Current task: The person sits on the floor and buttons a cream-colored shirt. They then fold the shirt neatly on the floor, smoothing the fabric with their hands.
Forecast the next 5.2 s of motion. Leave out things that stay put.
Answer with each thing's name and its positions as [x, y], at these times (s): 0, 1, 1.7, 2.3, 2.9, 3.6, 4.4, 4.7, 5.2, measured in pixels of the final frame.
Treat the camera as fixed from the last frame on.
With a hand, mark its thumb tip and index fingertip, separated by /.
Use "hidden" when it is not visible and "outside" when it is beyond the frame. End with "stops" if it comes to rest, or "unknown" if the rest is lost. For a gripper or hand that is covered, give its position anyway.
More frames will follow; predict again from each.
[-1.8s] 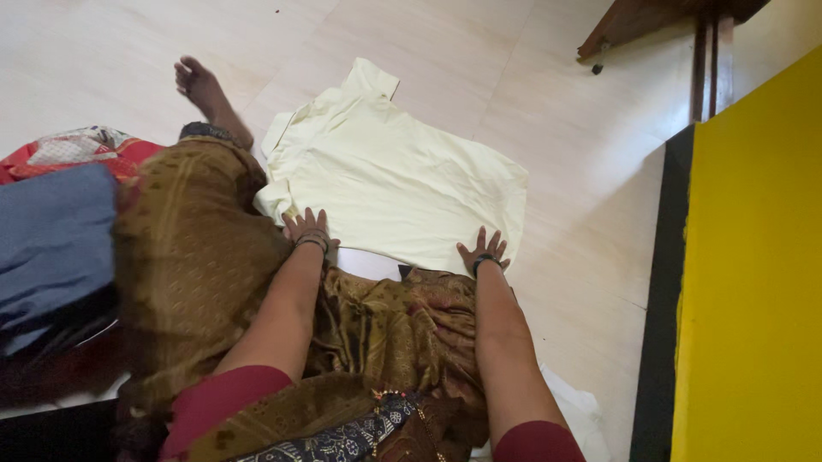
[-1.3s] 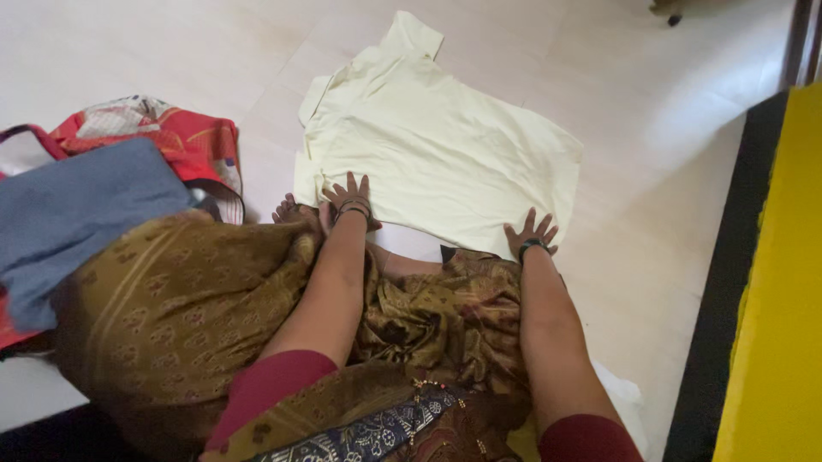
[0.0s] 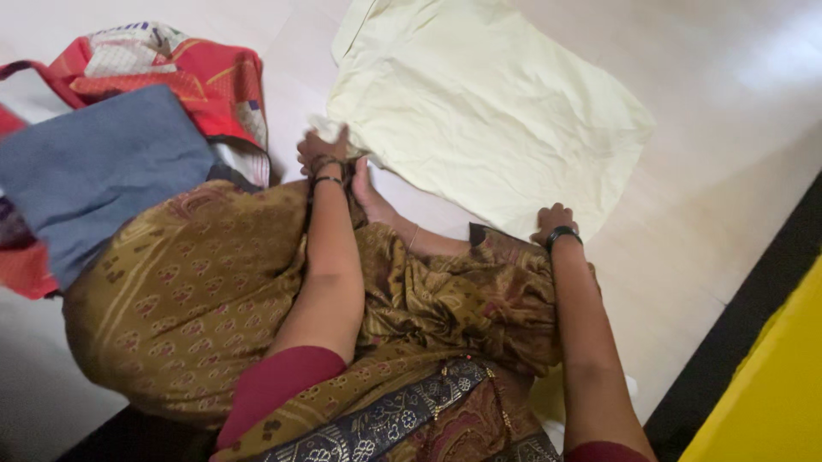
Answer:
cream-colored shirt: [485, 113] [475, 119] [476, 118] [462, 107] [472, 111] [482, 108] [520, 129] [513, 135] [512, 132]
left hand: [341, 134]/[317, 131] [310, 133]/[289, 141] [333, 133]/[327, 124] [333, 142]/[328, 135] [327, 146]/[323, 139] [333, 67]/[320, 61] [430, 81]/[418, 70] [442, 74]/[433, 69] [454, 80]/[437, 64]
right hand: [532, 239]/[541, 223] [528, 217]/[540, 218] [404, 187]/[400, 177] [366, 200]/[350, 178] [372, 203]/[351, 189] [516, 127]/[531, 98] [596, 272]/[602, 266] [598, 272]/[601, 273] [596, 269]/[607, 279]

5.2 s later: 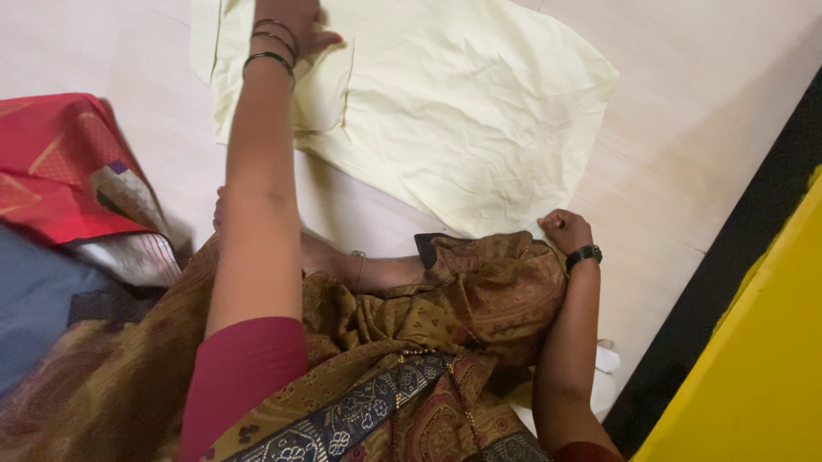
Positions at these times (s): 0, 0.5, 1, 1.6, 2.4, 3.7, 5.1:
cream-colored shirt: [424, 92] [423, 90] [418, 82] [429, 84] [437, 105] [425, 124] [399, 76]
left hand: [339, 43]/[315, 25] [317, 22]/[308, 14] [299, 16]/[296, 8] [320, 41]/[319, 7] [262, 123]/[274, 129] [198, 175]/[219, 165] [239, 118]/[211, 109]
right hand: [539, 222]/[551, 230] [535, 223]/[545, 226] [542, 217]/[553, 233] [525, 226]/[541, 232] [558, 205]/[558, 208] [530, 241]/[535, 230] [502, 183]/[536, 162]

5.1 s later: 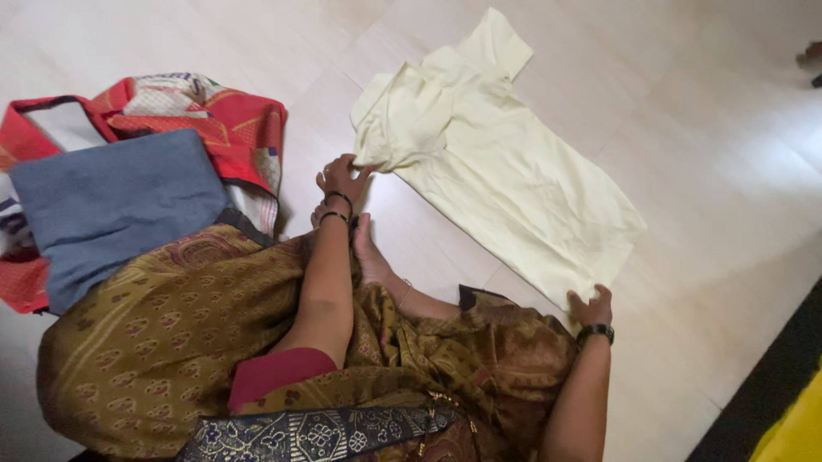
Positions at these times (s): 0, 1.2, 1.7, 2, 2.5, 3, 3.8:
left hand: [371, 170]/[355, 159] [372, 134]/[365, 131] [392, 143]/[385, 132] [386, 128]/[391, 120] [396, 139]/[398, 97] [457, 194]/[463, 173] [431, 200]/[429, 166]
right hand: [564, 286]/[599, 279] [607, 299]/[634, 291] [582, 295]/[593, 274] [592, 300]/[598, 277] [592, 300]/[614, 272] [534, 254]/[542, 223] [530, 245]/[562, 232]

